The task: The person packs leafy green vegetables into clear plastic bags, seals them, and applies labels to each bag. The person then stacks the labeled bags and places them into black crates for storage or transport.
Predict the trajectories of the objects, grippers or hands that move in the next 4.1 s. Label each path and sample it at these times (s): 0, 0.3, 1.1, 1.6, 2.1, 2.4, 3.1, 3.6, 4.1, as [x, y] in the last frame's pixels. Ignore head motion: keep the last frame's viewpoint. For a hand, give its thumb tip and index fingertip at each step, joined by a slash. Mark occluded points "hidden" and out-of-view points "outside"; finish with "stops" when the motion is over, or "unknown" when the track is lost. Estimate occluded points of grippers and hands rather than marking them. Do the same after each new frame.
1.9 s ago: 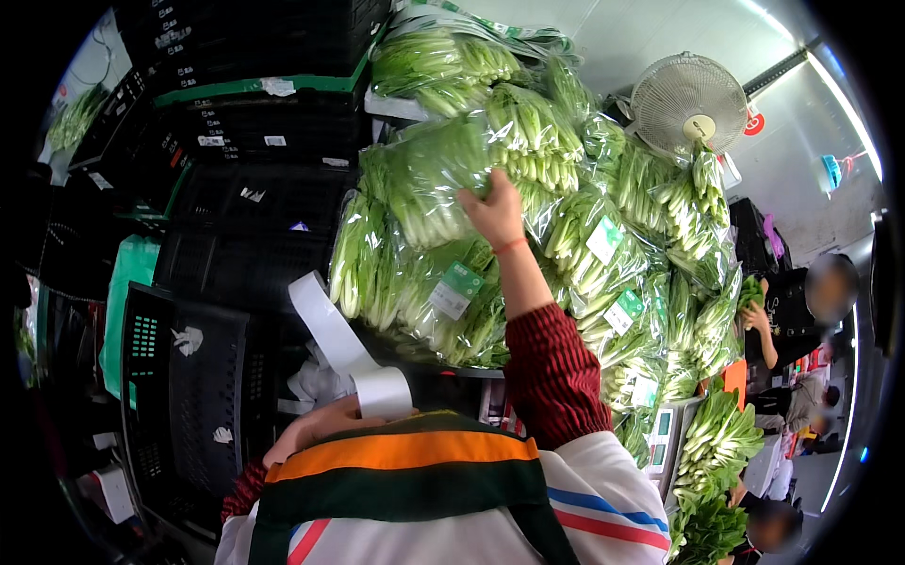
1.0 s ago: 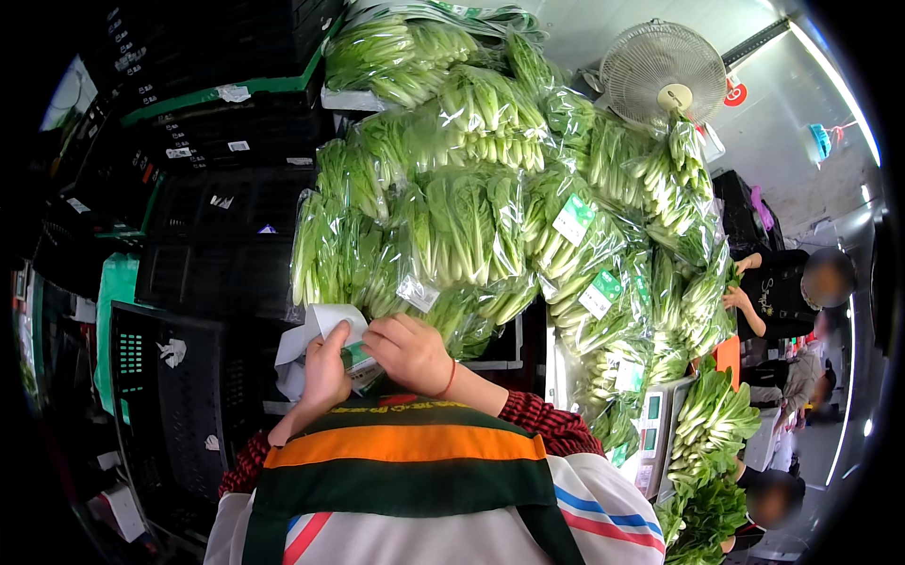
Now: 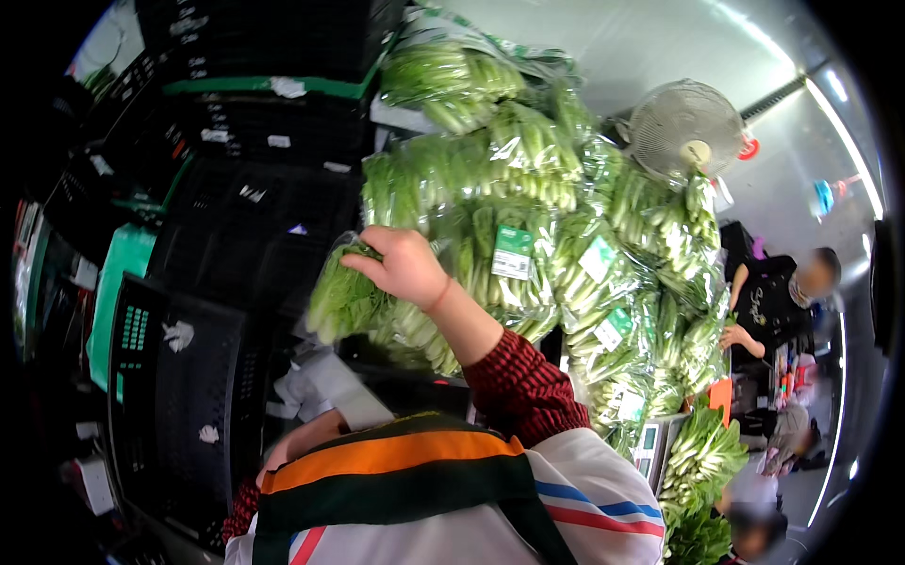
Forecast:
strip of green and white labels: [348, 393] [380, 376] [424, 361] [393, 360] [357, 375] [385, 342] [348, 330] [381, 372] [437, 316]
clear bag of leafy greens: [346, 294] [517, 189] [524, 330] stops
clear bag of leafy greens: [532, 147] [532, 147] [532, 147] [532, 147] [527, 153] [518, 228] [527, 233] stops
clear bag of leafy greens: [600, 167] [600, 167] [600, 167] [600, 167] [600, 167] [600, 167] [600, 167] [619, 163] [633, 224]
green and white label: hidden hidden [431, 366] [510, 349] stops
green and white label: hidden hidden hidden hidden hidden [388, 333] [539, 220] stops
left hand: [370, 428]/[381, 423] [396, 385]/[406, 387] [413, 330]/[427, 340] [392, 356]/[400, 360] [379, 405]/[380, 388] [374, 300]/[391, 309] [287, 298]/[300, 292] [386, 416]/[389, 418] [422, 301]/[433, 296]
right hand: [352, 257]/[374, 243] [548, 156]/[569, 134] [461, 370]/[459, 363] [550, 266]/[563, 244] [553, 169]/[551, 158] [477, 294]/[479, 271] [549, 216]/[560, 200] [593, 164]/[594, 162] [653, 200]/[650, 205]

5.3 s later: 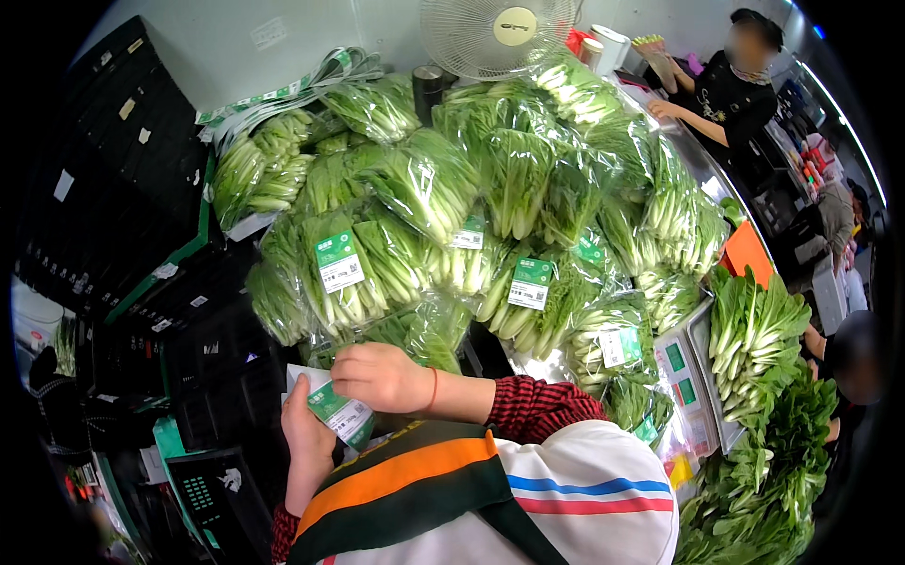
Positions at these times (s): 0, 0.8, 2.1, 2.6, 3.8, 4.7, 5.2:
strip of green and white labels: [332, 404] [380, 389] [379, 437] [336, 406] [336, 443] [350, 404] [323, 415]
clear bag of leafy greens: [421, 181] [421, 181] [430, 159] [423, 207] stops
green and white label: [334, 407] [373, 383] [540, 186] stops
green and white label: hidden hidden hidden [367, 402] [420, 189] stops
left hand: [297, 378]/[317, 374] [332, 331]/[352, 325] [397, 449]/[406, 433] [342, 394]/[351, 389] [344, 463]/[370, 452] [384, 404]/[386, 389] [341, 406]/[358, 408]
right hand: [352, 392]/[341, 384] [392, 352]/[387, 347] [458, 179]/[463, 164] [365, 395]/[351, 382] [630, 200]/[662, 178] [408, 417]/[402, 405] [378, 438]/[383, 431]

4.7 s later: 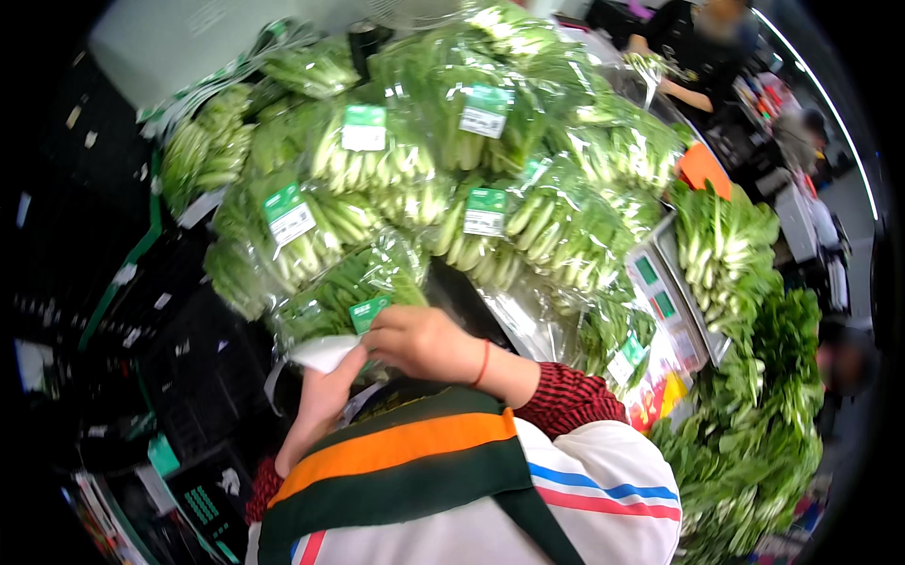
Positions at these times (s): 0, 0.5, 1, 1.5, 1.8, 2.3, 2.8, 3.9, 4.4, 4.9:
strip of green and white labels: [322, 356] [298, 377] [296, 424] hidden hidden hidden hidden hidden hidden hidden
clear bag of leafy greens: [566, 233] [566, 233] [566, 233] [566, 233] [566, 233] [561, 229] [430, 276] [341, 502] [315, 324] [336, 348]
green and white label: hidden hidden [531, 293] [583, 237] [676, 250] [552, 212] [373, 285] hidden [262, 353] [292, 354]
left hand: [358, 351]/[358, 336] [317, 367]/[334, 367] [273, 413]/[286, 404] [305, 458]/[309, 461] [310, 448]/[313, 448] [402, 400]/[405, 387] [358, 309]/[389, 282] [303, 461]/[313, 430] [230, 388]/[242, 360] [258, 369]/[272, 357]
right hand: [384, 357]/[375, 345] [358, 389]/[361, 379] [567, 277]/[567, 272] [608, 226]/[609, 225] [698, 216]/[696, 216] [586, 213]/[599, 193] [522, 240]/[505, 201] [381, 380]/[384, 363] [477, 204]/[441, 225] [446, 323]/[421, 340]

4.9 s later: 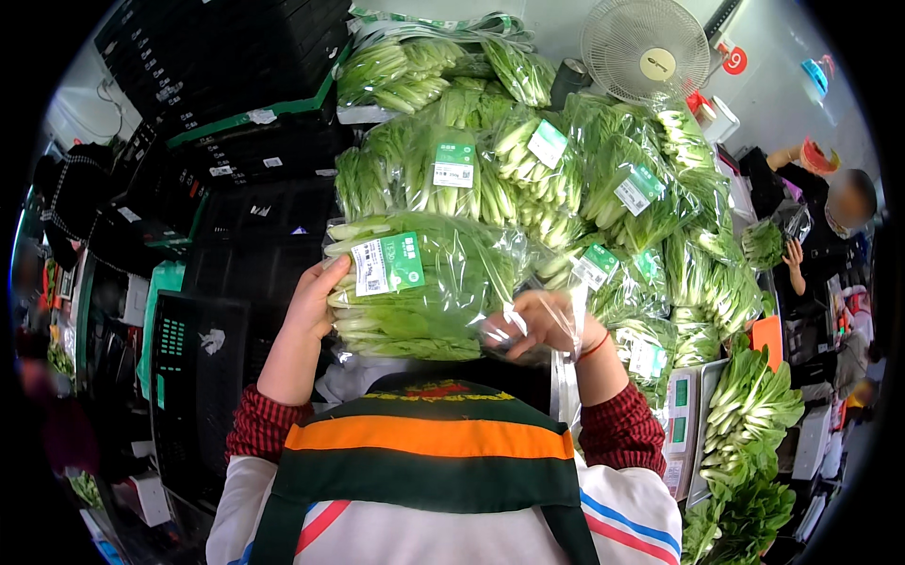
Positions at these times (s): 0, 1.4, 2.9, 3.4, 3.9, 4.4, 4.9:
clear bag of leafy greens: [424, 285] [418, 301] [407, 299] [417, 284] [418, 272] [421, 274] [430, 289]
green and white label: [387, 264] [394, 288] hidden hidden hidden hidden hidden
left hand: [343, 259]/[357, 260] [353, 276]/[361, 275] [347, 251]/[349, 249] [310, 231]/[315, 239] [312, 230]/[316, 233] [294, 233]/[299, 203] [355, 251]/[373, 264]
right hand: [532, 316]/[500, 321] [422, 350]/[423, 356] [467, 296]/[468, 284] [515, 262]/[522, 258] [500, 263]/[506, 247] [587, 242]/[580, 202] [521, 244]/[506, 257]

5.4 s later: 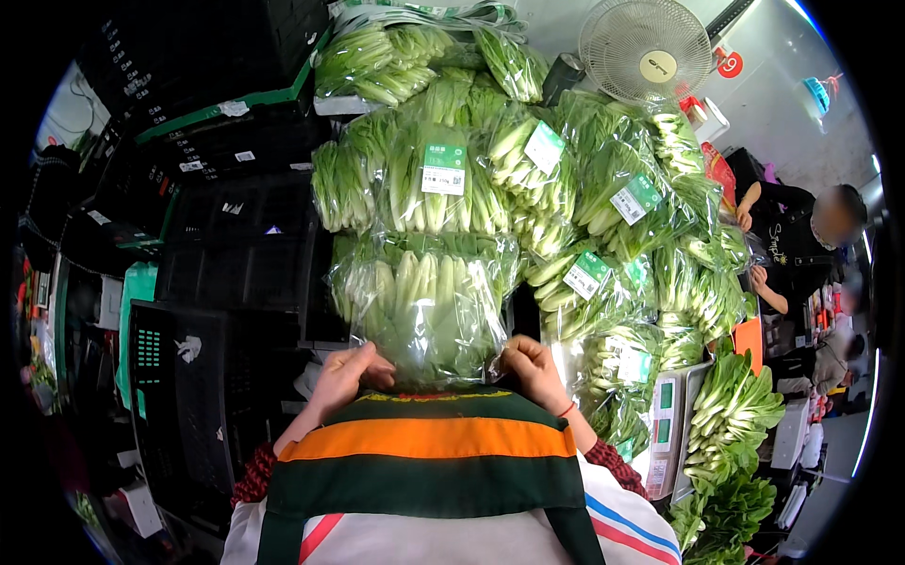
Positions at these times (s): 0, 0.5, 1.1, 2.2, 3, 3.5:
clear bag of leafy greens: hidden hidden hidden hidden [441, 294] [206, 332]
clear bag of leafy greens: [431, 314] [421, 305] [417, 298] [268, 325] [208, 347] [191, 344]
green and white label: hidden hidden hidden [221, 349] [182, 351] [174, 356]
left hand: [368, 342]/[387, 368] [333, 332]/[337, 343] [394, 314]/[373, 269] [227, 377]/[233, 347] [181, 371]/[182, 372] [202, 362]/[196, 338]
right hand: [508, 349]/[502, 347] [482, 284]/[485, 294] [467, 345]/[437, 327] [329, 290]/[324, 273] [452, 259]/[464, 251] [211, 284]/[210, 273]

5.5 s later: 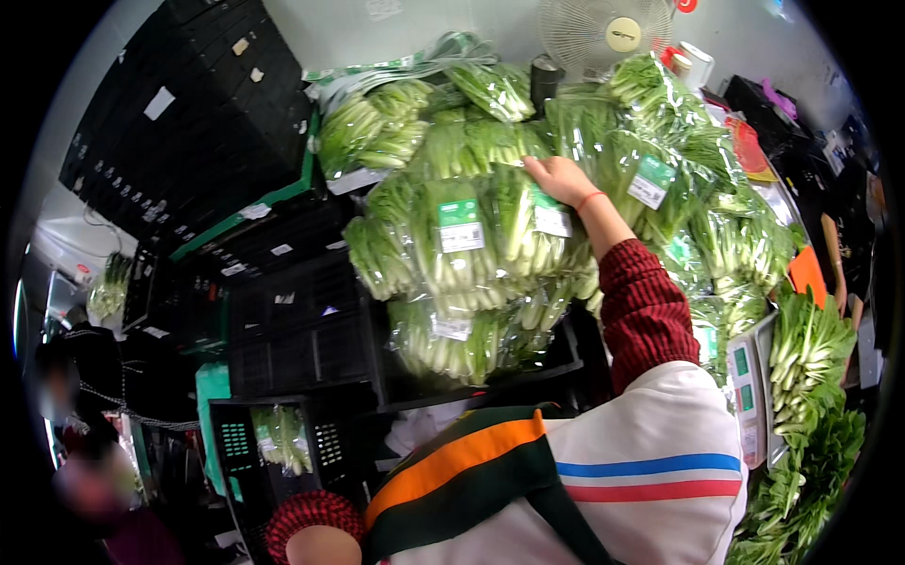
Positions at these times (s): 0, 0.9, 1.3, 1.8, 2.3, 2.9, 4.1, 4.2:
clear bag of leafy greens: hidden hidden hidden hidden [490, 256] [429, 332] [332, 539] [332, 539]
clear bag of leafy greens: [455, 237] [392, 257] [494, 260] [293, 470] [307, 488] hidden [319, 500] [319, 500]
clear bag of leafy greens: [534, 223] [346, 391] [284, 493] [272, 491] stops
green and white label: hidden hidden hidden hidden [483, 258] [384, 355] hidden hidden
green and white label: [460, 225] [485, 235] [496, 240] [292, 487] hidden hidden hidden hidden
green and white label: [552, 215] [351, 387] [279, 499] hidden hidden hidden hidden hidden
right hand: [525, 161]/[538, 177] [389, 237]/[391, 224] [436, 219]/[447, 201] [267, 465]/[255, 449] [506, 217]/[527, 204] [561, 224]/[558, 182] [387, 445]/[380, 430] [440, 340]/[435, 324]

